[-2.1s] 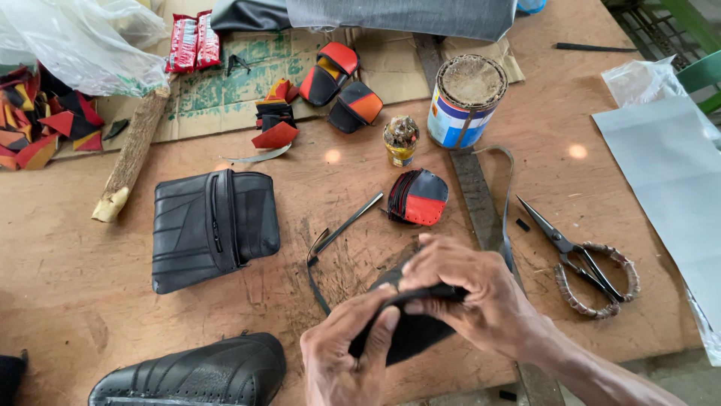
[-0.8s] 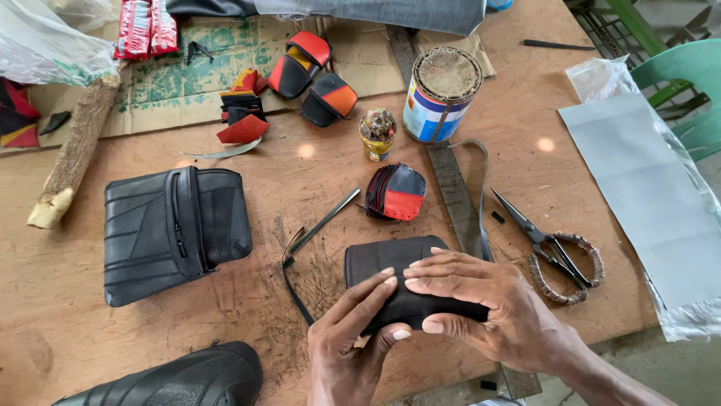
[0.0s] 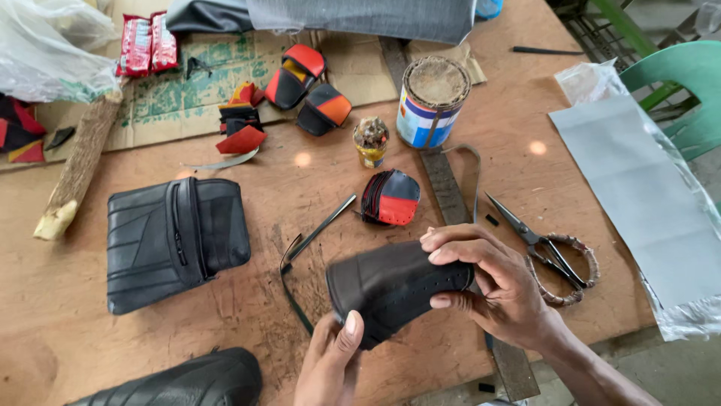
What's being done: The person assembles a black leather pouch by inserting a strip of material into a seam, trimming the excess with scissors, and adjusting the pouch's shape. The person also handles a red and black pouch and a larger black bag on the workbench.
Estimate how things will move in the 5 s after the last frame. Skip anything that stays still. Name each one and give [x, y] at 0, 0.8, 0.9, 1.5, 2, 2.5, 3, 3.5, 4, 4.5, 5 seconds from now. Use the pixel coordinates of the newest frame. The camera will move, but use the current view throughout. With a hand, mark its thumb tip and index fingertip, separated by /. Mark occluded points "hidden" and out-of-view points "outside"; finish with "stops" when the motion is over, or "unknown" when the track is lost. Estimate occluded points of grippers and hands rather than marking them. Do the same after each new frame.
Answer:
black leather zip pouch: [394, 289] [376, 266] [375, 263] [381, 264] [366, 281] [396, 302] [376, 291] [370, 280] [389, 282] [398, 285] [411, 257]
left hand: [358, 308]/[351, 291] [406, 318]/[374, 279] [410, 317]/[386, 284] [401, 330]/[395, 300] [369, 328]/[334, 291] [407, 360]/[357, 293] [378, 322]/[355, 271] [373, 301]/[364, 283] [356, 311]/[325, 265] [404, 329]/[365, 271] [415, 277]/[408, 250]
right hand: [431, 309]/[434, 258] [426, 290]/[436, 215] [427, 295]/[437, 214] [469, 301]/[440, 221] [460, 297]/[436, 234] [436, 342]/[425, 268] [417, 322]/[388, 256] [399, 296]/[389, 275] [399, 365]/[403, 246] [438, 335]/[406, 254] [428, 285]/[413, 251]

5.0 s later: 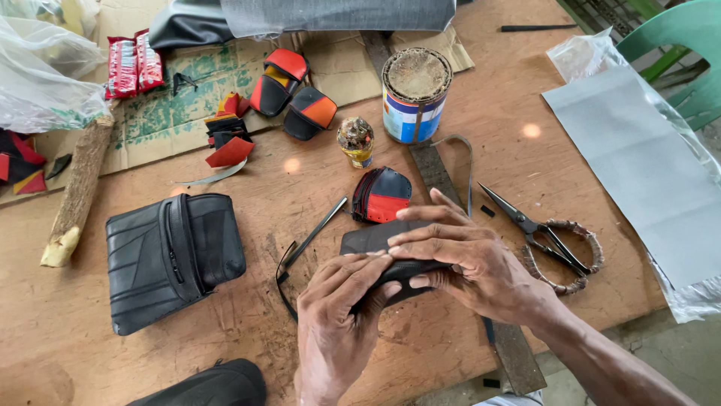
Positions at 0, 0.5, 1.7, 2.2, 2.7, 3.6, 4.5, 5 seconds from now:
black leather zip pouch: [391, 262] [400, 253] [424, 345] [421, 345] [387, 312] [409, 297] [367, 311] [407, 306]
left hand: [395, 284]/[385, 256] [368, 267]/[355, 237] [400, 358]/[369, 298] [398, 363]/[372, 293] [384, 363]/[355, 284] [397, 296]/[368, 267] [344, 330]/[325, 292] [366, 347]/[315, 292]
right hand: [412, 288]/[395, 254] [432, 255]/[401, 221] [432, 298]/[440, 252] [441, 300]/[444, 274] [458, 280]/[436, 222] [425, 280]/[413, 259] [377, 296]/[389, 246] [452, 341]/[415, 270]

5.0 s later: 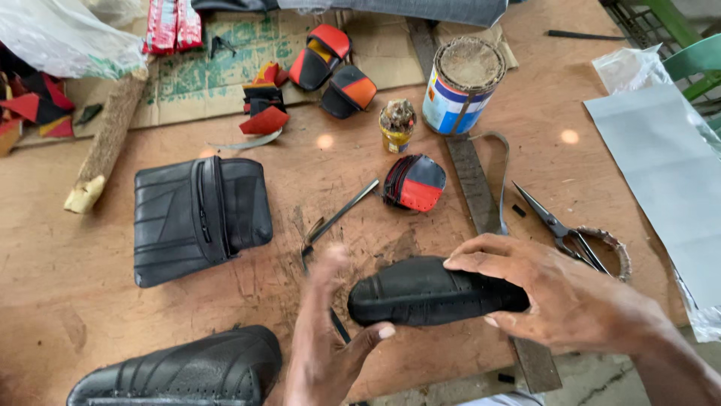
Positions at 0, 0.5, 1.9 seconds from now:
black leather zip pouch: [434, 292] [421, 306] [459, 289]
left hand: [391, 327]/[344, 268] [388, 301]/[384, 278] [442, 291]/[421, 251]
right hand: [478, 330]/[444, 258] [411, 316]/[401, 268] [500, 279]/[476, 244]

